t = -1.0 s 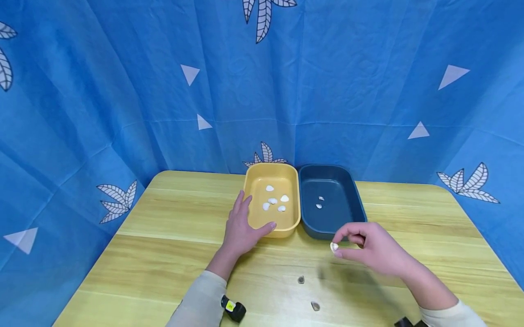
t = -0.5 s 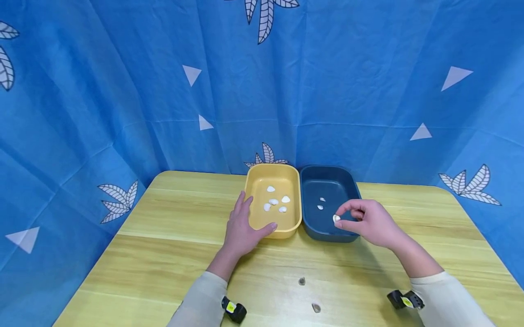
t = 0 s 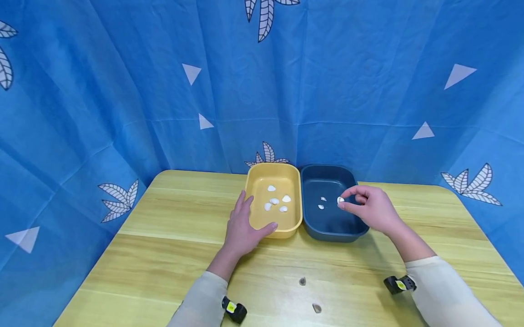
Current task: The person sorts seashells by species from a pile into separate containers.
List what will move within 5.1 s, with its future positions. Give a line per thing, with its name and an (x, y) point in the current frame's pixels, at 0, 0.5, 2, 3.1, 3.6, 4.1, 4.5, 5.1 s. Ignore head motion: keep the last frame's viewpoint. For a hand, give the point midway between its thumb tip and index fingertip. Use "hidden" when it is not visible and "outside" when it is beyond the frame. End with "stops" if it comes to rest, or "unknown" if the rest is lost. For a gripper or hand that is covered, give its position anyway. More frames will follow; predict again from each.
right hand: (339, 202) (340, 195) (339, 193) (318, 289) (319, 302) (318, 306) (318, 308) (315, 316)

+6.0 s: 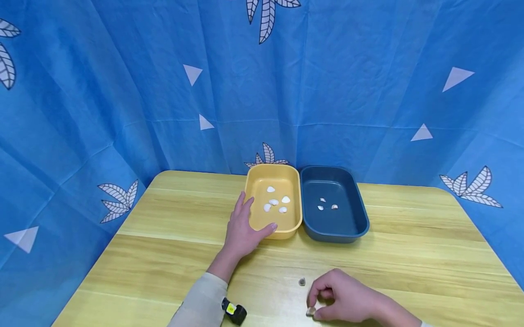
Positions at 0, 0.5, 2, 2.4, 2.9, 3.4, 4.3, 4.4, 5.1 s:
brownish oval seashell: (311, 311) (318, 285) (320, 184) (317, 183) (312, 185) (310, 188) (307, 196) stops
right hand: (314, 310) (321, 284) (323, 186) (319, 184) (314, 185) (313, 188) (313, 192) (313, 198) (305, 255)

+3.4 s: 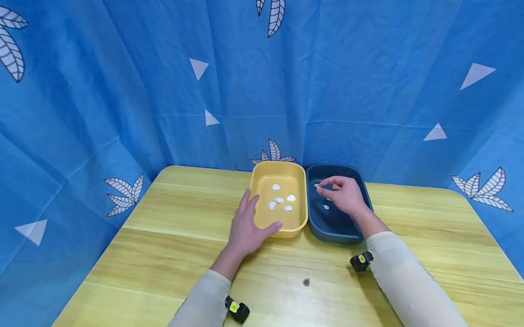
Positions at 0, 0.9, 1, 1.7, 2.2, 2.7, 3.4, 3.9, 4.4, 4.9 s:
small dark gray seashell: (306, 282) (306, 282) (306, 282) (306, 282) (306, 282) (307, 281) (307, 284) (310, 271) (314, 245) (317, 210)
right hand: (320, 187) (320, 191) (320, 197) (311, 255) (309, 279) (307, 284) (309, 284) (312, 273) (316, 245) (319, 211)

